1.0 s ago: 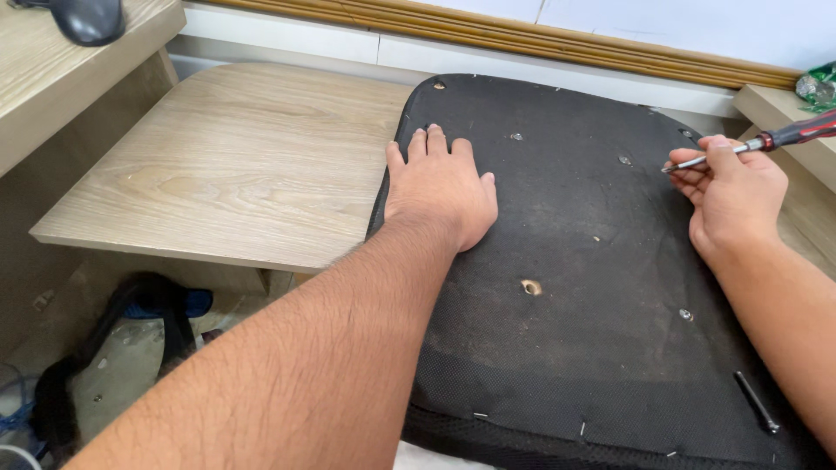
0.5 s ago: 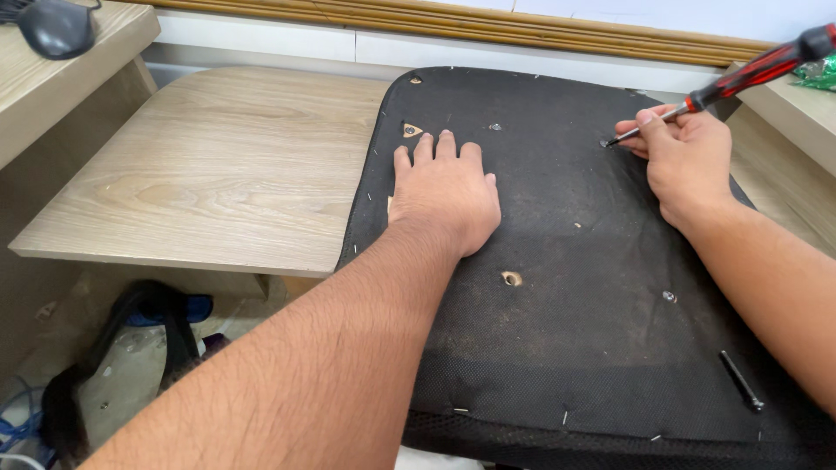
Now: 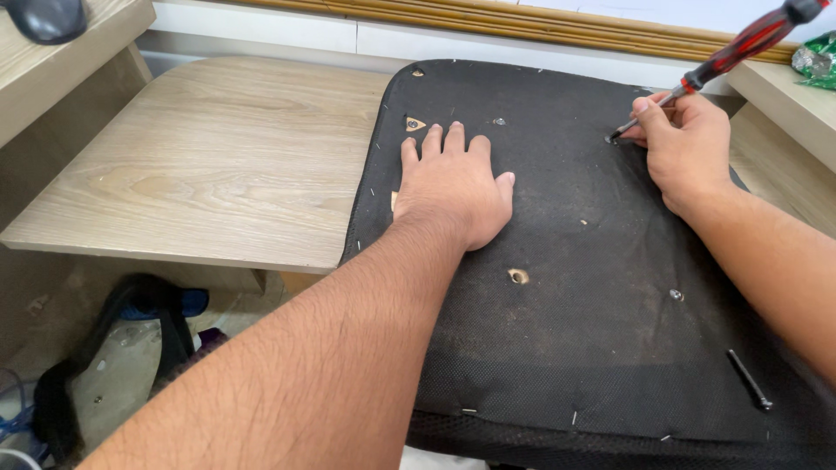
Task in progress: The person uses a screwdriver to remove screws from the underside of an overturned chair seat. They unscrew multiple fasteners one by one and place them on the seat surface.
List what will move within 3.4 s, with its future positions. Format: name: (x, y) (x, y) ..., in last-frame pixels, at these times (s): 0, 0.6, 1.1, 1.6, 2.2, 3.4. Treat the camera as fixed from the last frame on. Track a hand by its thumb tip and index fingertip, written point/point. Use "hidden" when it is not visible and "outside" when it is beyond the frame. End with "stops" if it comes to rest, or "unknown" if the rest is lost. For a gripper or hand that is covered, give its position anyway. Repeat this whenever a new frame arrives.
red and black screwdriver: (712, 69) (690, 58) (687, 54) (696, 58) (692, 55) (567, 146)
left hand: (505, 175)/(475, 142) (503, 177)/(474, 141) (503, 177)/(474, 140) (507, 175)/(477, 141) (507, 174)/(477, 140) (523, 185)/(491, 105)
right hand: (639, 102)/(637, 108) (635, 105)/(638, 95) (639, 105)/(647, 90) (647, 102)/(654, 84) (641, 105)/(655, 81) (592, 152)/(592, 146)

